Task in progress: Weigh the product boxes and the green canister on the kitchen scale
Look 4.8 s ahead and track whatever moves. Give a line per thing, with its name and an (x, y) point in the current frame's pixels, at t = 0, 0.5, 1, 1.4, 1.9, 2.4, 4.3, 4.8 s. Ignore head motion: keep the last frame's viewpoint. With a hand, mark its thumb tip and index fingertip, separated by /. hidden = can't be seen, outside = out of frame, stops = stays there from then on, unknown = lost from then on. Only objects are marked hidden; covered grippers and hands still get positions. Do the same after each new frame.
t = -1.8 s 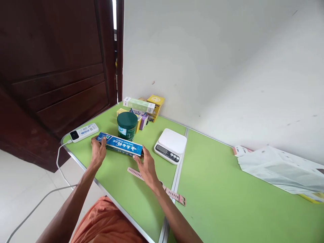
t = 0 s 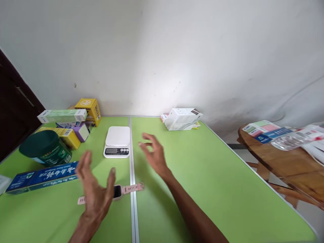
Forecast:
large white product box: (183, 119) (183, 119) (186, 118) (185, 124) (190, 139) (172, 131) (118, 130) (120, 130)
left hand: (113, 167)/(88, 150) (178, 135)/(159, 117) (179, 131)/(166, 113) (174, 135)/(166, 119) (180, 148)/(170, 129) (158, 135)/(150, 120) (93, 131)/(107, 132) (90, 144)/(94, 142)

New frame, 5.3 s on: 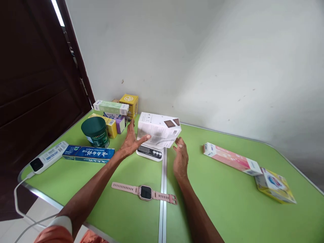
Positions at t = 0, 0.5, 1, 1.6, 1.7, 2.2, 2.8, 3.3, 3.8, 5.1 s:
large white product box: (158, 130) (162, 132) (120, 119) (67, 118) (73, 120) (80, 119) stops
pink toothpaste box: (232, 159) (232, 159) (232, 159) (232, 159) (232, 159) (232, 159) (232, 159) (232, 159) (229, 161) (154, 135)
left hand: (151, 135)/(137, 119) (155, 131)/(149, 116) (90, 115)/(81, 99) (70, 118)/(48, 118) (76, 121)/(57, 120) (86, 127)/(70, 123) (149, 133)/(138, 120) (152, 132)/(141, 127) (188, 154)/(186, 130) (142, 138)/(138, 124)
right hand: (181, 143)/(178, 135) (168, 134)/(172, 127) (126, 129)/(134, 115) (122, 126)/(129, 119) (127, 127)/(133, 120) (172, 137)/(173, 133) (208, 156)/(208, 152) (228, 163)/(240, 151) (216, 165)/(215, 154) (164, 142)/(172, 132)

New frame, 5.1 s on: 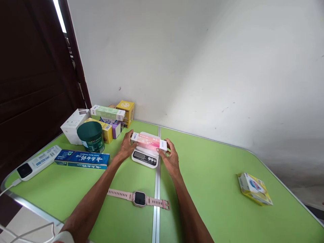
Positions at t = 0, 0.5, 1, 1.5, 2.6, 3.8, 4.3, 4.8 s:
pink toothpaste box: (149, 141) (150, 143) (150, 143) (150, 141) (111, 103) (105, 107) stops
small yellow and white soap box: (255, 188) (255, 188) (255, 188) (255, 188) (255, 188) (255, 188) (256, 188) (209, 193)
left hand: (137, 143)/(134, 130) (127, 136)/(125, 133) unknown
right hand: (158, 147)/(165, 138) (171, 147)/(171, 142) (170, 146)/(171, 142) (151, 144)/(161, 128) (112, 106)/(119, 102) unknown

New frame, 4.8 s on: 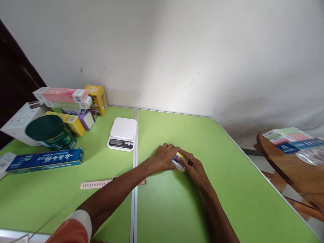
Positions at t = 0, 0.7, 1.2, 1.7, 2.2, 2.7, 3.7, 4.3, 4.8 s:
small yellow and white soap box: (179, 161) (126, 128) (123, 126) (124, 128) (124, 128) (125, 128) (62, 160) (60, 157) (63, 155)
left hand: (176, 168)/(181, 151) (122, 136)/(123, 120) (119, 129)/(113, 116) (102, 123)/(105, 121) (105, 123)/(107, 121) (116, 127)/(117, 122) (52, 171)/(44, 161) (39, 170)/(31, 162) (62, 163)/(49, 149)
right hand: (178, 157)/(178, 150) (129, 135)/(132, 123) (126, 129)/(133, 119) (145, 126)/(143, 122) (142, 127)/(142, 123) (124, 132)/(127, 120) (67, 167)/(61, 151) (85, 156)/(90, 149) (68, 165)/(68, 141)

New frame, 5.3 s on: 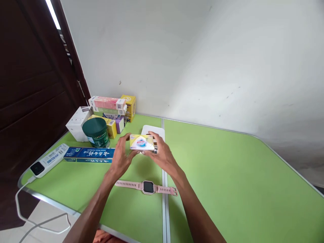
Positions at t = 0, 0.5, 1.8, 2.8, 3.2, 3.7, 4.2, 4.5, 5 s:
small yellow and white soap box: (142, 142) (153, 131) (152, 133) (206, 152) (212, 151) (218, 132) stops
left hand: (137, 149)/(130, 135) (150, 137)/(147, 125) (141, 128)/(140, 125) (197, 156)/(197, 145) (204, 157)/(204, 143) (205, 154)/(203, 149) (206, 161)/(201, 157) (182, 153)/(181, 142) (76, 154)/(68, 150)
right hand: (142, 152)/(146, 133) (152, 138)/(157, 129) (171, 131)/(172, 126) (211, 160)/(207, 148) (211, 156)/(209, 149) (219, 134)/(217, 131) (205, 155)/(213, 149) (188, 158)/(191, 154) (110, 164)/(109, 146)

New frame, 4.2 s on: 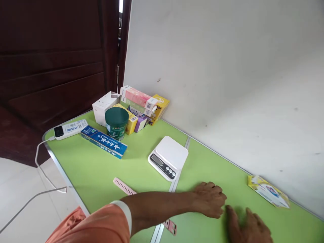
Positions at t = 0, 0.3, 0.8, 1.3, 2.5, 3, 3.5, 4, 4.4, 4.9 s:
blue toothpaste box: (104, 142) (104, 142) (106, 142) (115, 156) (173, 150) (173, 150) (172, 151) (172, 150) (183, 150) (252, 236)
left hand: (229, 215)/(223, 205) (208, 195)/(210, 180) (92, 133)/(87, 125) (100, 144)/(96, 137) (154, 135)/(152, 129) (153, 135)/(155, 132) (153, 135)/(153, 131) (154, 135)/(154, 133) (164, 136)/(161, 131) (221, 207)/(210, 194)
right hand: (231, 206)/(246, 205) (208, 201)/(213, 196) (117, 156)/(122, 139) (129, 171)/(132, 156) (209, 172)/(196, 159) (209, 173)/(195, 158) (206, 171)/(192, 159) (199, 167)/(191, 161) (214, 174)/(205, 167) outside

